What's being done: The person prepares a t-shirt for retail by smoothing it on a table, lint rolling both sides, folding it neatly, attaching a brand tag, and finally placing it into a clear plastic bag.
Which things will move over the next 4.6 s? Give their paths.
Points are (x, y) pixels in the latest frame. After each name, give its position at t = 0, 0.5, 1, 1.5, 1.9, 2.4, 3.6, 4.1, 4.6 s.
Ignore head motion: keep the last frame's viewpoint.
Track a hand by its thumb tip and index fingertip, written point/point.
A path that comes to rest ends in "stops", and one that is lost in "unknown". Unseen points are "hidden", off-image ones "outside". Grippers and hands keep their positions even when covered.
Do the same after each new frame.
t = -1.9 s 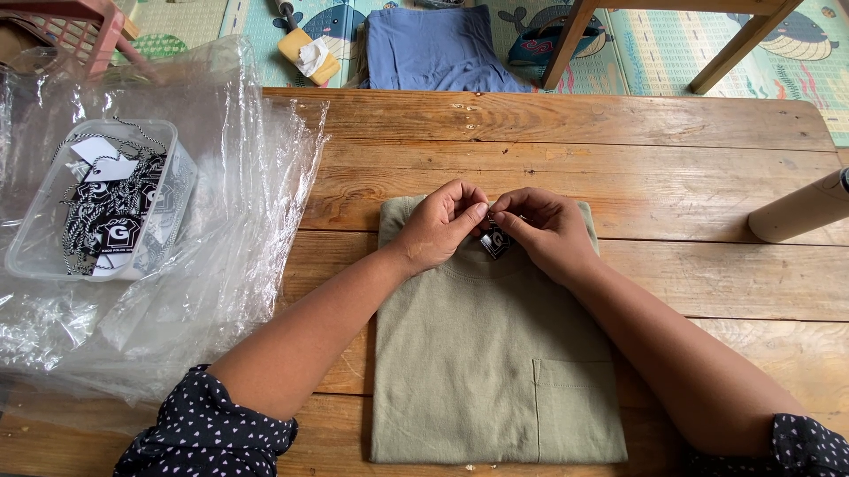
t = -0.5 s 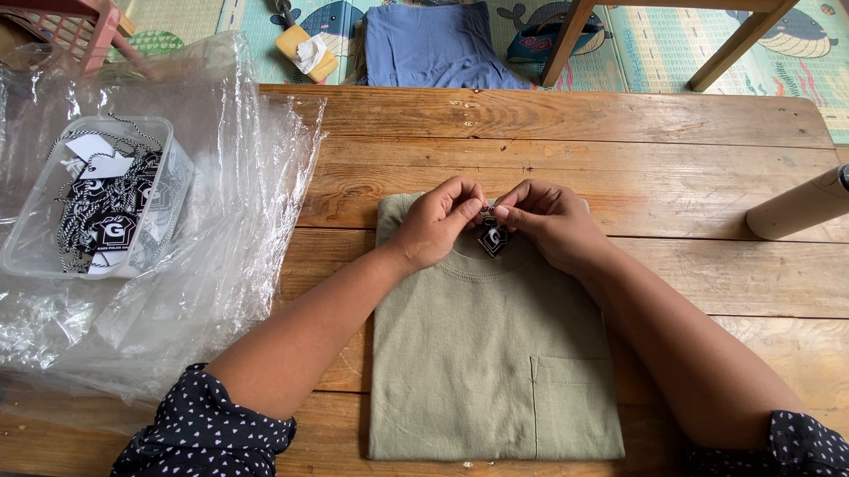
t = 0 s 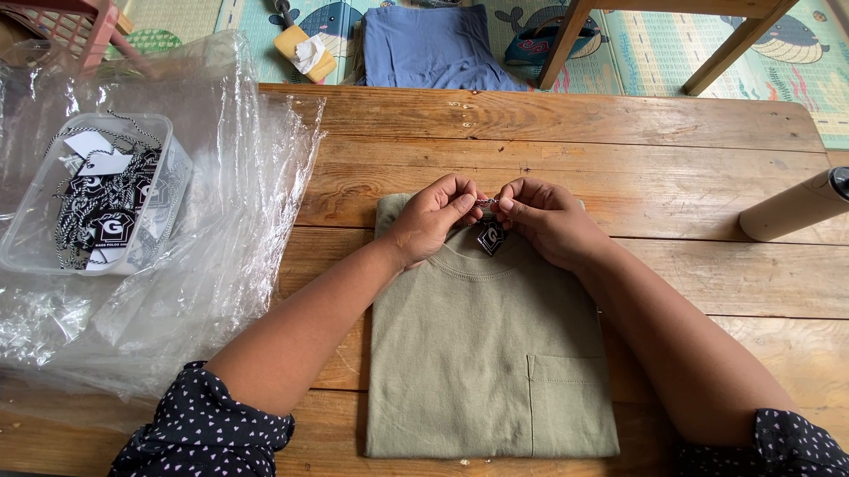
black brand tag with ball chain: (491, 237) (489, 229) (493, 281) (493, 274) stops
clear plastic bag: hidden hidden hidden hidden hidden hidden (422, 202) (447, 205) (443, 194)
clear plastic tub of tags: (98, 196) (98, 196) (98, 196) (98, 196) (98, 196) (98, 191) (31, 211) stops
left hand: (472, 194)/(475, 195) (471, 201)/(486, 202) (477, 231)/(489, 224) (475, 253)/(481, 219) (161, 263)/(136, 216) (106, 267)/(99, 256) (75, 295)/(39, 258) (395, 326)/(396, 238) (388, 268)/(391, 259)
right hand: (498, 203)/(500, 202) (493, 252)/(497, 185) (504, 303)/(484, 238) (486, 328)/(484, 246) (494, 325)/(483, 250) (240, 276)/(209, 244) (486, 272)/(482, 249) (533, 248)/(536, 204) (548, 230)/(565, 196)

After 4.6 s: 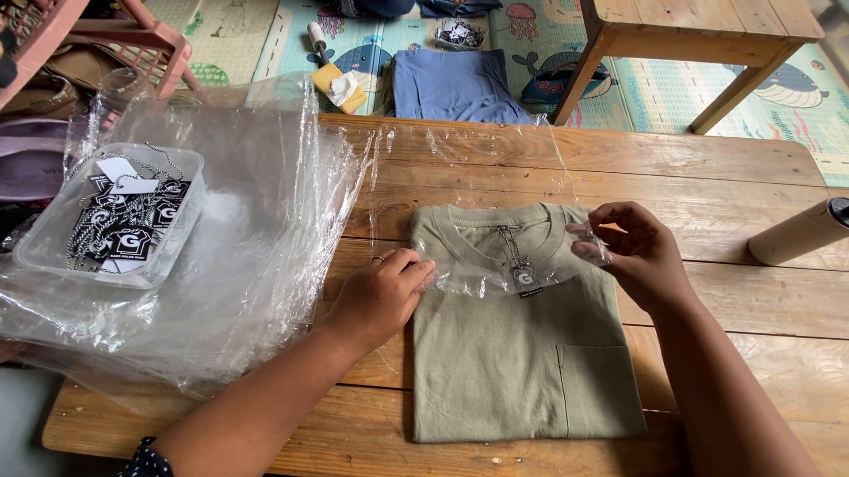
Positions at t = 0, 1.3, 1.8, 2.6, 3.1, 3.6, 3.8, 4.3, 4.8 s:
clear plastic bag: (478, 212) (477, 205) (488, 208) (482, 194) (478, 196) (486, 194) (491, 188) (516, 173) (519, 166)
left hand: (425, 279)/(427, 271) (434, 297)/(436, 243) (398, 230)/(404, 190) (502, 204)/(503, 184) (494, 175)/(490, 166) (496, 178)/(489, 165) (488, 169)/(493, 163) (476, 157)/(475, 131) (479, 194)/(466, 163)
right hand: (575, 246)/(592, 216) (614, 225)/(624, 233) (646, 211)/(627, 213) (597, 248)/(606, 246) (554, 260)/(533, 235) (526, 270)/(523, 277) (546, 258)/(537, 264) (588, 235)/(597, 214) (581, 235)/(586, 216)

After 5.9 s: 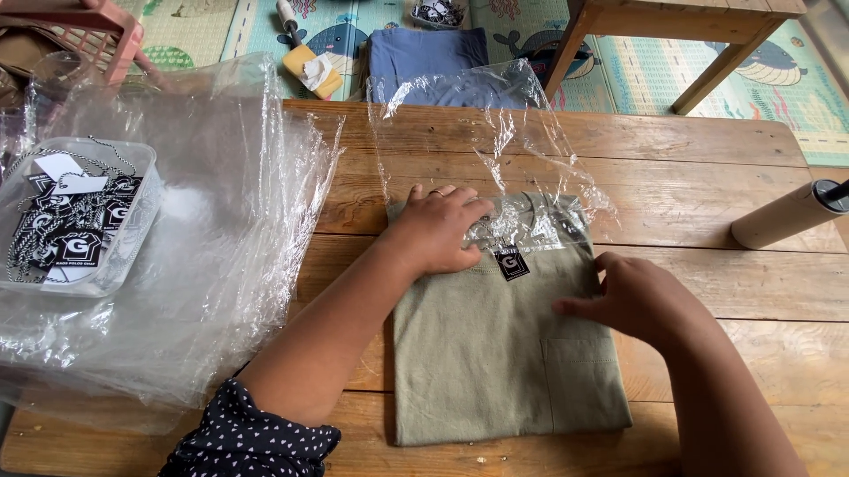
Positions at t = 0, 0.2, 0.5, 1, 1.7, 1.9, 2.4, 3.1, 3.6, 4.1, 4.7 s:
olive green folded t-shirt: (501, 319) (502, 322) (569, 293) (555, 280) (578, 260) (568, 268) (579, 277) (526, 277) (536, 296) (505, 231) (491, 214)
black brand tag with ball chain: (511, 264) (507, 262) (560, 240) hidden hidden hidden hidden hidden (507, 248) (484, 184) (471, 163)
clear plastic bag: (480, 156) (472, 150) (450, 131) (452, 133) (463, 138) (462, 138) (481, 164) (502, 211) (509, 216) (502, 224) (498, 217)
left hand: (474, 249)/(490, 205) (466, 241)/(474, 202) (450, 198)/(454, 176) (437, 177)/(447, 163) (472, 197)/(492, 158) (466, 196)/(504, 149) (506, 241)/(546, 195) (600, 363)/(643, 310) (561, 348)/(608, 303) (560, 360)/(599, 317) (566, 360)/(599, 314)
right hand: (560, 319)/(596, 288) (570, 319)/(592, 297) (641, 270)/(639, 210) (520, 337)/(543, 261) (599, 292)/(583, 260) (587, 292)/(559, 259) (594, 290)/(565, 255) (542, 289)/(539, 247) (523, 270)/(546, 246) (438, 253)/(451, 199) (446, 261)/(461, 206)

